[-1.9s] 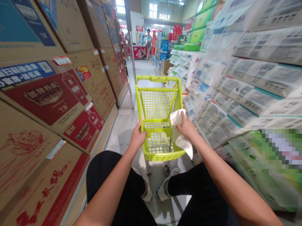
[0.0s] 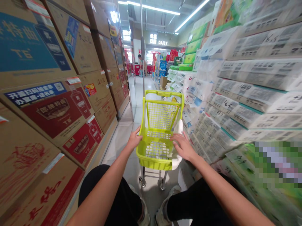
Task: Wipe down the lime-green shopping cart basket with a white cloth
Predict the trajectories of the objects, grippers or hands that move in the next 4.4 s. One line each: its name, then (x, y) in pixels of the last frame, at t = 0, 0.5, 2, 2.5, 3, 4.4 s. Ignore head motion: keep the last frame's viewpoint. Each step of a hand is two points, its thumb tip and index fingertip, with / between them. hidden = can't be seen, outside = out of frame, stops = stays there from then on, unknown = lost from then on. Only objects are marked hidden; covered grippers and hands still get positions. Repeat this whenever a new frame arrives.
lime-green shopping cart: (159, 133) (158, 123) (142, 132) (138, 135) (145, 133) (157, 127)
white cloth: (177, 144) (168, 136) (171, 139) (177, 136) (201, 114) (157, 129)
left hand: (143, 136)/(142, 126) (146, 137)/(146, 129) (127, 133)/(129, 125) (155, 139)/(151, 135) (147, 139)/(142, 139) (144, 128)/(146, 125)
right hand: (173, 143)/(171, 142) (148, 144)/(151, 144) (183, 129)/(176, 123) (189, 123)/(183, 124) (206, 106)/(200, 107) (160, 137)/(164, 121)

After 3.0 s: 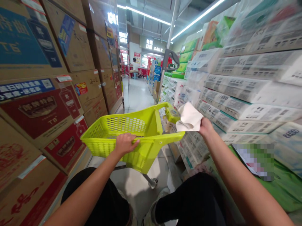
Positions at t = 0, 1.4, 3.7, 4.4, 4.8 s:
lime-green shopping cart: (137, 135) (149, 129) (156, 128) (157, 128) (155, 131)
white cloth: (189, 119) (149, 131) (148, 143) (159, 140) (174, 130)
left hand: (139, 140)/(134, 140) (137, 130)/(139, 127) unknown
right hand: (193, 112)/(188, 112) (151, 138)/(155, 123) (140, 129)/(144, 134) (152, 131)/(157, 134) (173, 121)/(174, 125)

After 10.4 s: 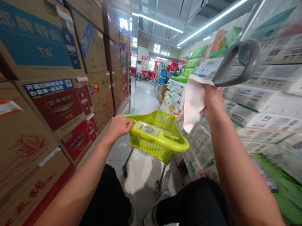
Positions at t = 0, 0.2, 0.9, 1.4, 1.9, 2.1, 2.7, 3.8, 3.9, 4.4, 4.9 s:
lime-green shopping cart: (155, 135) (154, 135) (150, 135) (147, 134) (150, 133) (152, 136) (157, 137) (158, 134) (155, 132) (155, 131) (153, 128)
white cloth: (194, 100) (187, 116) (177, 116) (155, 126) (146, 131) (153, 127) (162, 141) (146, 137) (152, 138) (177, 141) (171, 138)
left hand: (131, 122)/(129, 127) (131, 122)/(129, 126) (121, 115)/(125, 113) (153, 144)/(143, 124) (146, 142)/(127, 119) (139, 138)/(130, 118) (129, 126)/(126, 134) (126, 120)/(125, 125) (125, 119)/(122, 123) (124, 118)/(124, 123) (122, 117)/(120, 120)
right hand: (202, 83)/(202, 79) (194, 100)/(191, 101) (182, 102)/(179, 103) (157, 121)/(156, 119) (151, 123)/(147, 118) (169, 120)/(162, 116) (157, 137)/(158, 133) (139, 132)/(140, 129) (149, 135)/(150, 134) (168, 136)/(168, 136) (167, 135)/(166, 134)

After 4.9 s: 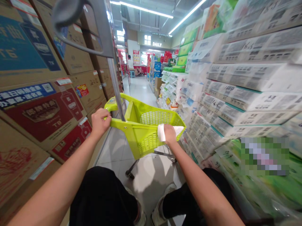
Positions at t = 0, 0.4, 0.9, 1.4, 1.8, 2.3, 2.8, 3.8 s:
lime-green shopping cart: (147, 124) (148, 126) (148, 128) (152, 126) (142, 130) (145, 127) (140, 128) (143, 130)
white cloth: (169, 132) (158, 134) (183, 136) (152, 135) (180, 139) (149, 137) (153, 137) (156, 142)
left hand: (110, 117)/(109, 121) (113, 121)/(113, 126) (110, 122)/(110, 127) (116, 121)/(116, 126) (94, 124)/(97, 127) (103, 121)/(104, 125) (95, 123)/(98, 126) (97, 124)/(98, 127)
right hand: (164, 129)/(163, 129) (151, 130)/(150, 128) (181, 132)/(179, 133) (143, 129)/(142, 130) (178, 135)/(178, 138) (139, 132)/(144, 132) (138, 128)/(142, 132) (146, 132)/(149, 137)

